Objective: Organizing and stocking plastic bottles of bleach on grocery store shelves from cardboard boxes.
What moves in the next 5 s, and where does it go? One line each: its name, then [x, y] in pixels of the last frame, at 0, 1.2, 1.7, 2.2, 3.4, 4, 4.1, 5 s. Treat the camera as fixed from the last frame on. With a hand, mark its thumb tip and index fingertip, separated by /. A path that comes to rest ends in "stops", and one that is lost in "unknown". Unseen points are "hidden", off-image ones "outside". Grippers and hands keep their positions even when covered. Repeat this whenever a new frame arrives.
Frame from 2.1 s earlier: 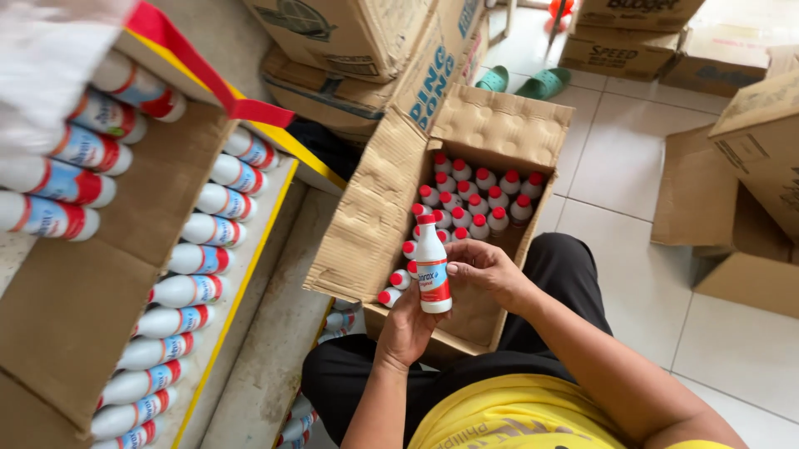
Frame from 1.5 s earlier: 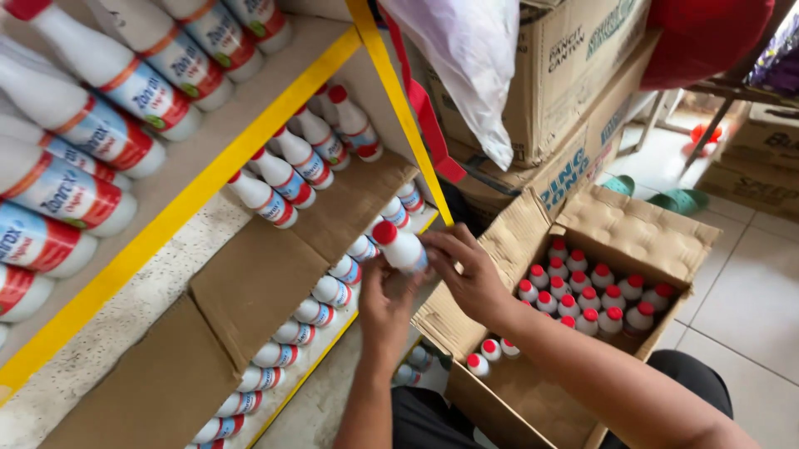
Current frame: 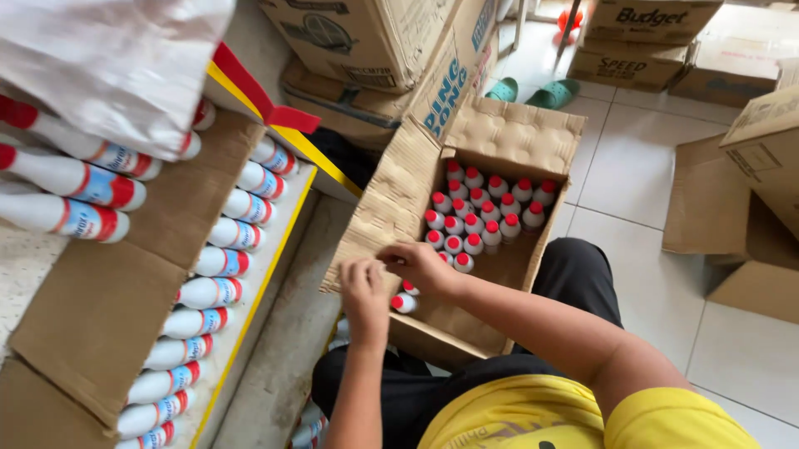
white bleach bottle with red cap: hidden [445, 279] [428, 283] [393, 282] [110, 154] [117, 163] stops
left hand: [375, 263]/[371, 260] [460, 294]/[445, 277] [438, 297]/[427, 275] [403, 300]/[383, 274] [161, 179]/[132, 182] [176, 203]/[151, 192] [226, 220]/[210, 206] [458, 302]/[451, 282]
right hand: [385, 267]/[375, 254] [446, 278]/[433, 265] [448, 290]/[440, 280] [418, 306]/[415, 276] [176, 194]/[159, 174] [194, 214]/[176, 191] [237, 225]/[218, 206] [469, 275]/[460, 265]

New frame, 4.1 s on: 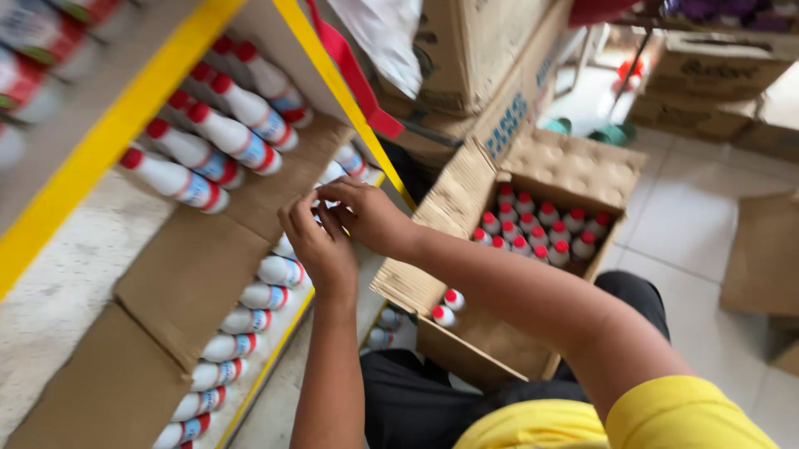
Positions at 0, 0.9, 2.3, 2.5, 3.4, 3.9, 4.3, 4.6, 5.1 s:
white bleach bottle with red cap: hidden [512, 284] [447, 286] [403, 268] [212, 166] [215, 186] stops
white bleach bottle with red cap: [454, 299] [454, 299] [454, 299] [454, 299] [454, 299] [454, 306] [454, 311] [453, 316] [458, 324]
left hand: [324, 206]/[316, 192] [505, 320]/[499, 300] [449, 300]/[440, 280] [406, 287]/[388, 266] [245, 190]/[219, 188] [260, 208]/[233, 205] [421, 298]/[419, 294] [448, 325]/[447, 314] [458, 338]/[452, 317]
right hand: [330, 213]/[319, 194] [519, 294]/[510, 284] [478, 318]/[463, 284] [424, 304]/[413, 262] [264, 214]/[246, 192] [340, 255]/[317, 240] [438, 305]/[433, 289] [464, 319]/[454, 303] [469, 324]/[464, 312]

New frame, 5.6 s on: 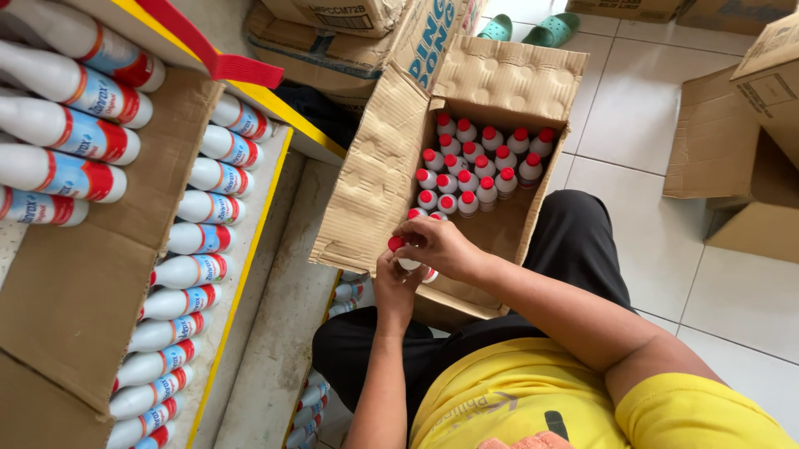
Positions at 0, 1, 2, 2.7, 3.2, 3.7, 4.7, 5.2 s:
white bleach bottle with red cap: [411, 258] [322, 296] [101, 241] [27, 174] [32, 215] stops
white bleach bottle with red cap: [468, 203] [468, 203] [468, 203] [468, 203] [468, 203] [468, 203] [470, 248] [434, 235]
left hand: [426, 268]/[405, 249] [260, 304]/[282, 288] [131, 263]/[77, 254] [67, 200]/[35, 206] [176, 256]/[142, 252] [430, 254]/[426, 251] [476, 265]/[460, 248] [442, 252]/[430, 228]
right hand: [400, 254]/[397, 235] [361, 281]/[344, 272] [146, 268]/[102, 221] [106, 229]/[81, 208] [211, 268]/[168, 246] [433, 259]/[429, 250] [468, 247]/[455, 232] [469, 255]/[453, 235]

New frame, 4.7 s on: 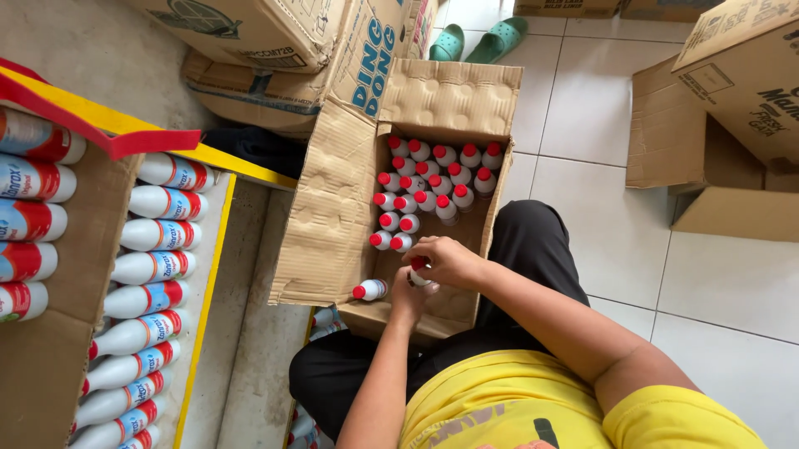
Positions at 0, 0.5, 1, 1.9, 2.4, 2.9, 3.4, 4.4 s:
white bleach bottle with red cap: [422, 273] [376, 273] [280, 321] outside outside outside stops
white bleach bottle with red cap: [408, 223] [408, 223] [408, 223] [408, 223] [408, 223] [408, 223] [408, 223] [399, 243]
left hand: [437, 284]/[420, 268] [386, 288]/[374, 263] [304, 333]/[284, 297] [48, 232]/[13, 236] [37, 194]/[7, 199] [45, 206]/[20, 210] [317, 287]/[313, 284] [394, 298]/[387, 274]
right hand: [419, 273]/[406, 259] [416, 286]/[400, 266] [335, 321]/[331, 296] [62, 242]/[11, 200] [84, 237]/[31, 211] [209, 300]/[176, 283] [348, 302]/[337, 290] [402, 257]/[395, 245]

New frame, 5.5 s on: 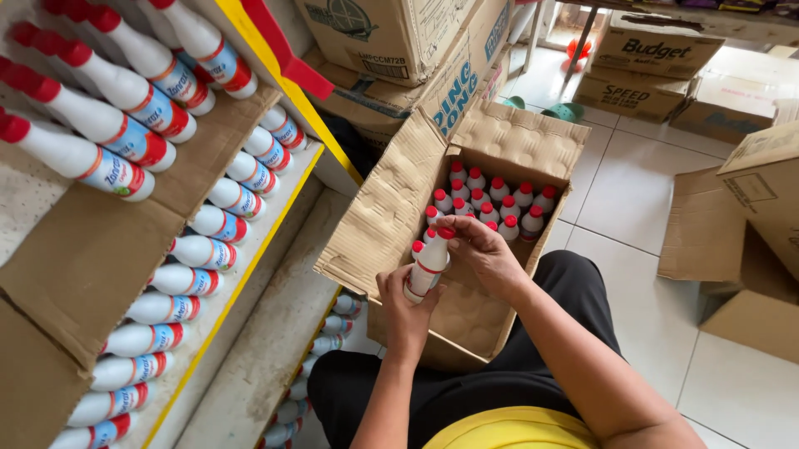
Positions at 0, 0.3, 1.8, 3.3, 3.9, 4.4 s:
white bleach bottle with red cap: [428, 264] [417, 258] [185, 100] [193, 115] stops
white bleach bottle with red cap: [390, 306] [390, 306] [390, 306] [404, 306] [393, 287] [371, 278]
left hand: [443, 289]/[413, 266] [430, 292]/[404, 269] [216, 137]/[192, 124] [398, 317]/[387, 294] [411, 297]/[394, 283] [379, 296]/[366, 268]
right hand: [450, 241]/[440, 223] [438, 248]/[431, 220] [239, 160]/[212, 125] [404, 311]/[397, 297] [409, 276]/[404, 267] [393, 313]/[406, 282]

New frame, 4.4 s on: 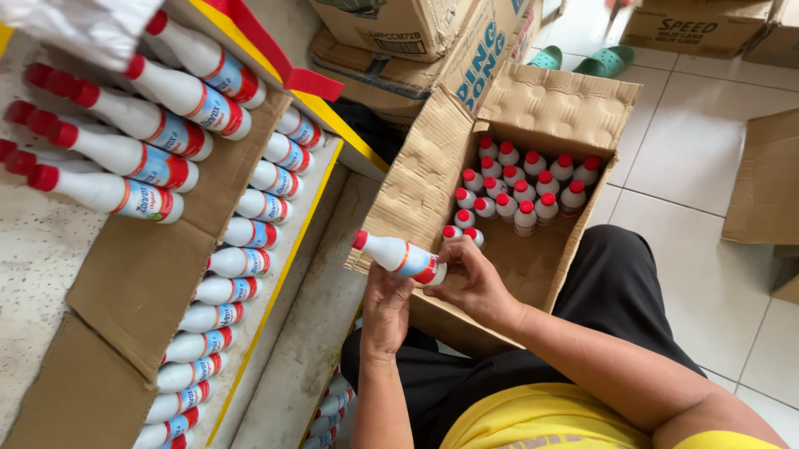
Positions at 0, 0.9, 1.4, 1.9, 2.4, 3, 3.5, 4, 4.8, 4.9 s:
white bleach bottle with red cap: [402, 258] [198, 181] [182, 131] [189, 138] stops
white bleach bottle with red cap: [473, 237] [473, 237] [473, 237] [473, 237] [473, 241] [478, 265] [475, 269] [471, 274] [325, 266] [306, 259]
left hand: [411, 278]/[396, 248] [243, 200]/[206, 182] [220, 154]/[181, 153] [250, 175]/[211, 178] [461, 270]/[458, 265] [485, 282]/[458, 252] [483, 280]/[471, 263] [481, 281]/[471, 266] [331, 294]/[313, 261] [309, 292]/[286, 258]
right hand: [427, 293]/[439, 261] [263, 206]/[254, 175] [254, 198]/[220, 161] [373, 243]/[365, 228] [471, 260]/[462, 237] [477, 259]/[468, 243] [468, 254]/[458, 238] [450, 258]/[453, 247] [360, 297]/[364, 261] [340, 293]/[336, 255]

